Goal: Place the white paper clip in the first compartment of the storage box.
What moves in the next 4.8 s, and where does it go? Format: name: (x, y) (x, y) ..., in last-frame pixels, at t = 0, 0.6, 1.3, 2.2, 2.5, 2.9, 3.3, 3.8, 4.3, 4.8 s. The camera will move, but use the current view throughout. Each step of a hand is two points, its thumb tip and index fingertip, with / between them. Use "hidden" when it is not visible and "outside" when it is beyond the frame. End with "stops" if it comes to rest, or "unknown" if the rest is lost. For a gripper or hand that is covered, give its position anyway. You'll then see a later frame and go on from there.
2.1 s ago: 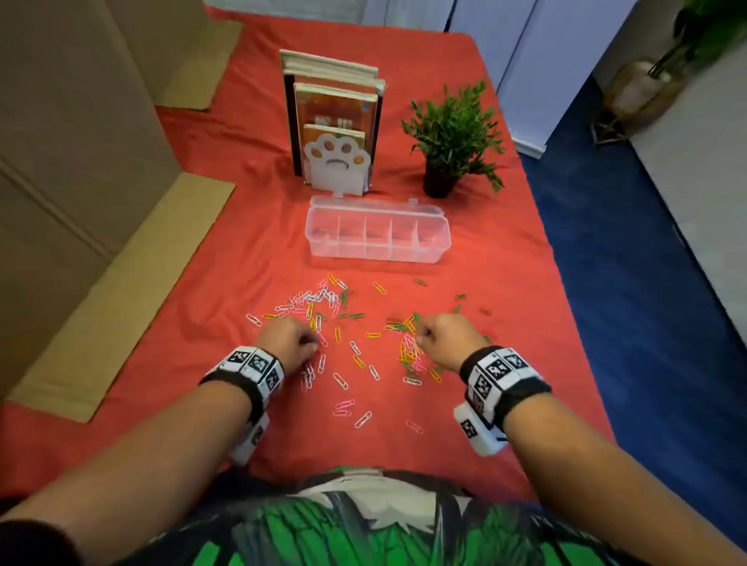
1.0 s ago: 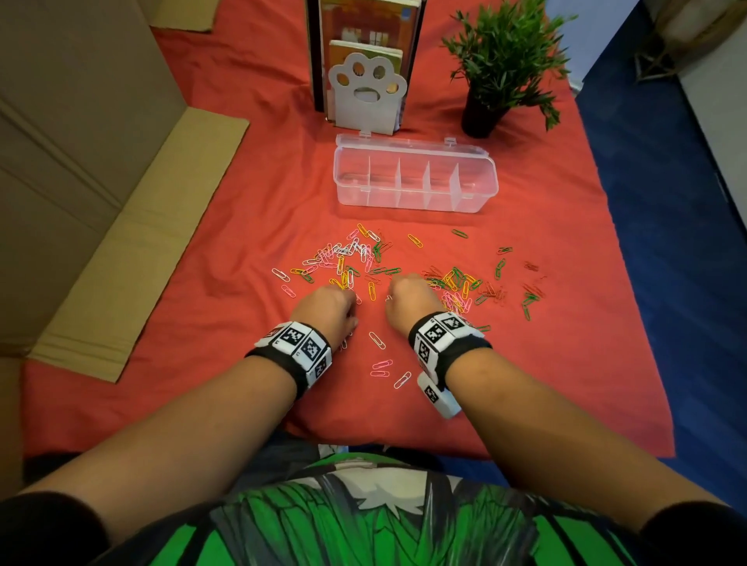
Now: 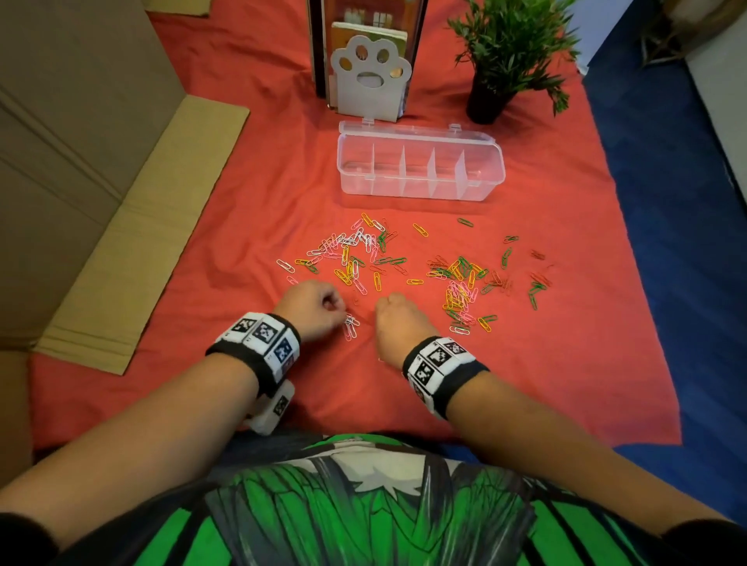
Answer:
bunch of white paper clips: hidden hidden hidden (336, 295) hidden hidden hidden hidden (301, 284) (299, 275)
bunch of white paper clips: hidden hidden hidden (470, 318) hidden hidden hidden (429, 306) hidden hidden
left hand: (342, 311)/(341, 313) (346, 314)/(344, 313) (358, 294)/(348, 305) (341, 287)/(350, 276) (352, 335)/(358, 325) (344, 319)/(344, 323) (349, 330)/(344, 333) (350, 329)/(348, 330) (308, 271)/(309, 263) (285, 253)/(280, 265)
right hand: (383, 326)/(383, 308) (406, 337)/(406, 340) (408, 362)/(415, 357) (471, 319)/(462, 305) (462, 322)/(461, 322) (458, 326)/(458, 318) (456, 324)/(454, 318) (428, 307)/(421, 298) (362, 328)/(350, 328) (385, 250)/(375, 249)

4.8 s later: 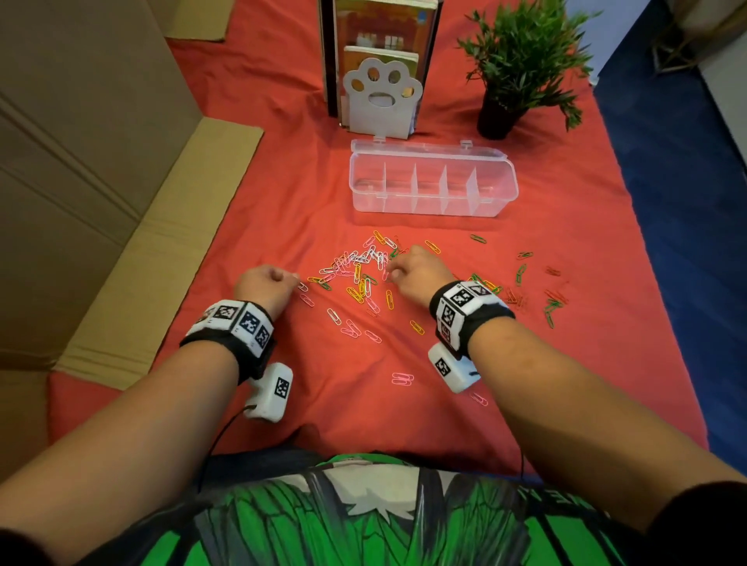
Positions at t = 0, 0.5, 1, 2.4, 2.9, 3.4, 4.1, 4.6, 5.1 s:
bunch of white paper clips: (312, 295) (312, 288) (313, 281) hidden (344, 269) hidden hidden hidden hidden
left hand: (298, 272)/(293, 284) (294, 282)/(288, 285) (313, 263)/(322, 264) (372, 279)/(364, 283) (355, 240)/(359, 256) (382, 276)/(370, 271) (340, 227)/(346, 234) (351, 249)/(352, 242) (354, 251)/(349, 247)
right hand: (398, 269)/(387, 267) (404, 253)/(392, 252) (402, 266)/(398, 267) (432, 273)/(419, 264) (417, 279)/(425, 267) (415, 280)/(420, 272) (417, 236)/(406, 222) (395, 245)/(395, 231) (383, 251)/(392, 238)

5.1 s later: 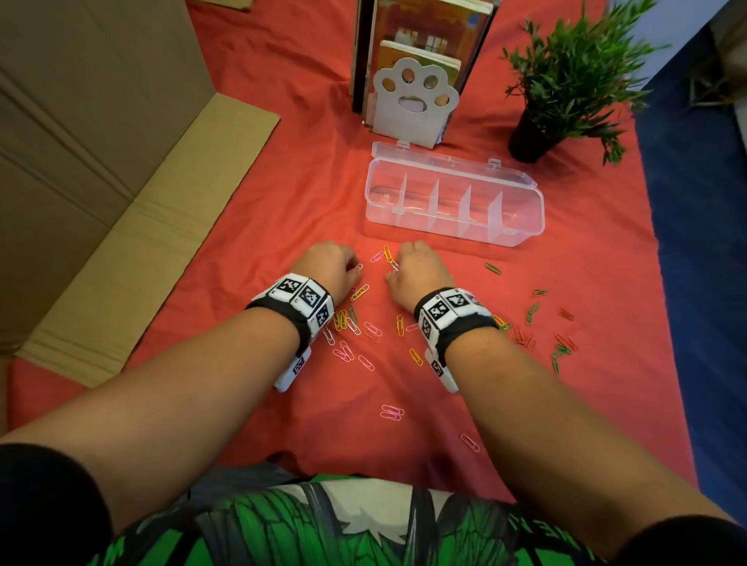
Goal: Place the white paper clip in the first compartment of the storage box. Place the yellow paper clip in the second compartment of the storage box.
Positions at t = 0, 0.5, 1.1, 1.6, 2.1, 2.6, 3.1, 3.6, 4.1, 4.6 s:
bunch of white paper clips: hidden hidden hidden hidden (357, 246) (383, 203) stops
bunch of white paper clips: (428, 262) (426, 257) (425, 271) (425, 282) (459, 264) (472, 257) hidden hidden hidden hidden
left hand: (360, 267)/(355, 260) (354, 251)/(355, 263) (373, 274)/(367, 277) (355, 287)/(360, 278) (369, 232)/(378, 236) (387, 160)/(382, 153) (295, 258)/(307, 243) (311, 287)/(321, 275) (313, 290)/(313, 287) (317, 315)/(327, 313)
right hand: (391, 270)/(402, 256) (419, 265)/(415, 256) (428, 309)/(435, 295) (417, 288)/(410, 278) (451, 244)/(441, 238) (471, 241)/(454, 228) (408, 169)/(386, 149) (362, 290)/(355, 290) (377, 321)/(360, 320) (355, 348)/(353, 353)

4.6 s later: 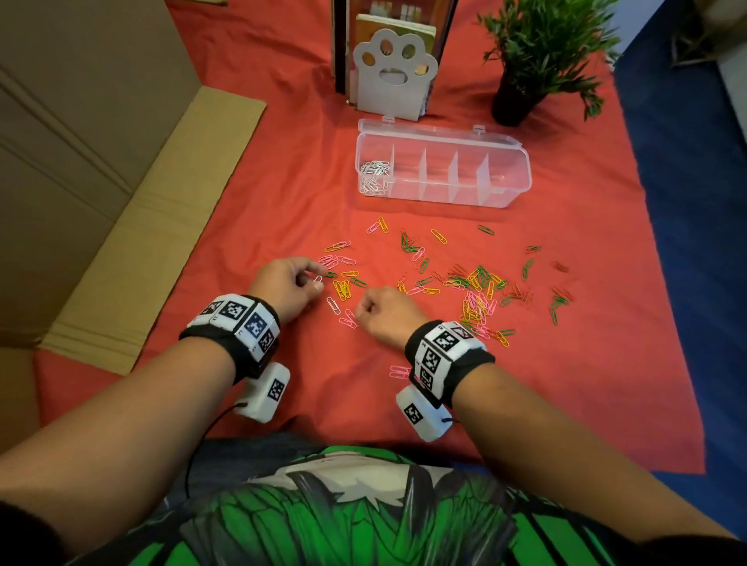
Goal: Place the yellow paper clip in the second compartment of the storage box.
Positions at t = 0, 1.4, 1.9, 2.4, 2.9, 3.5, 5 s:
left hand: (321, 286)/(330, 281) (465, 320)/(484, 305) (433, 288)/(435, 298) (388, 235)/(406, 214) (380, 153)/(391, 149) (363, 186)/(360, 183) (340, 295)/(338, 289)
right hand: (360, 313)/(358, 319) (518, 308)/(497, 290) (484, 310)/(487, 307) (497, 281)/(493, 285) (493, 296)/(484, 285) (473, 241)/(465, 231) (416, 292)/(408, 276)

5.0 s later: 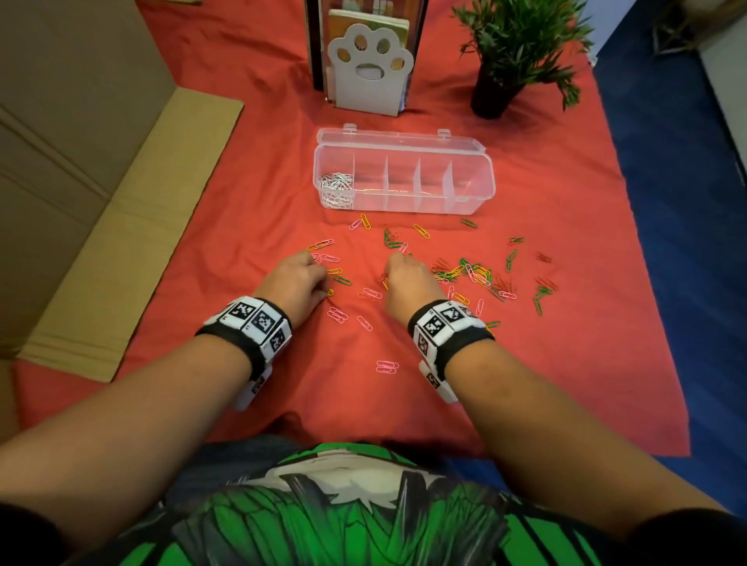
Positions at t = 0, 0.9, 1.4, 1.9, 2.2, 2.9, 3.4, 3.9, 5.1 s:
bunch of yellow paper clips: hidden hidden (313, 270) (308, 265) (306, 262) (299, 255) hidden hidden hidden
left hand: (323, 293)/(322, 287) (328, 291)/(324, 283) (316, 266)/(320, 270) (338, 272)/(335, 266) (338, 272)/(334, 271) (302, 224)/(305, 233) (306, 213)/(301, 232) (299, 265)/(297, 262) (319, 243)/(314, 239)
right hand: (399, 288)/(391, 272) (395, 295)/(383, 284) (413, 316)/(403, 300) (410, 313)/(417, 303) (413, 304)/(406, 302) (430, 236)/(435, 227) (420, 242)/(418, 224) (405, 233)/(395, 226) (381, 246)/(379, 238)

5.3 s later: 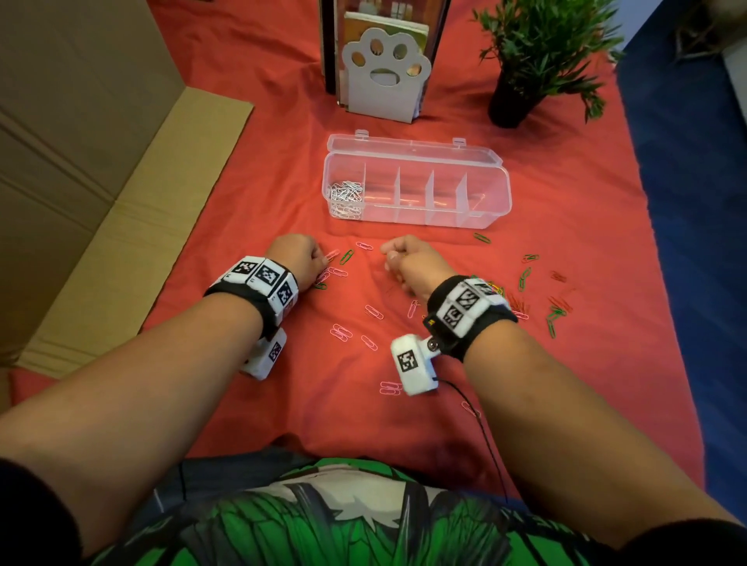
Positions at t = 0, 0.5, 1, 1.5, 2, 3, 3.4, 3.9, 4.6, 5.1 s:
bunch of yellow paper clips: hidden (340, 254) (414, 293) (425, 296) (434, 299) hidden hidden hidden hidden (432, 293)
bunch of yellow paper clips: hidden (420, 287) (523, 335) hidden hidden hidden (514, 299) hidden hidden hidden
left hand: (326, 256)/(319, 260) (333, 252)/(339, 254) (409, 298)/(437, 279) (443, 326)/(441, 311) (432, 305)/(435, 310) (433, 301)/(429, 293) (438, 287)/(432, 298) (453, 291)/(448, 295) (443, 301)/(437, 299) (442, 275)/(457, 280)
right hand: (393, 258)/(383, 254) (420, 260)/(399, 264) (509, 317)/(500, 309) (490, 323)/(485, 316) (493, 304)/(483, 303) (474, 296)/(471, 291) (504, 288)/(505, 285) (476, 317)/(475, 309) (478, 314)/(474, 307) (516, 287)/(509, 289)

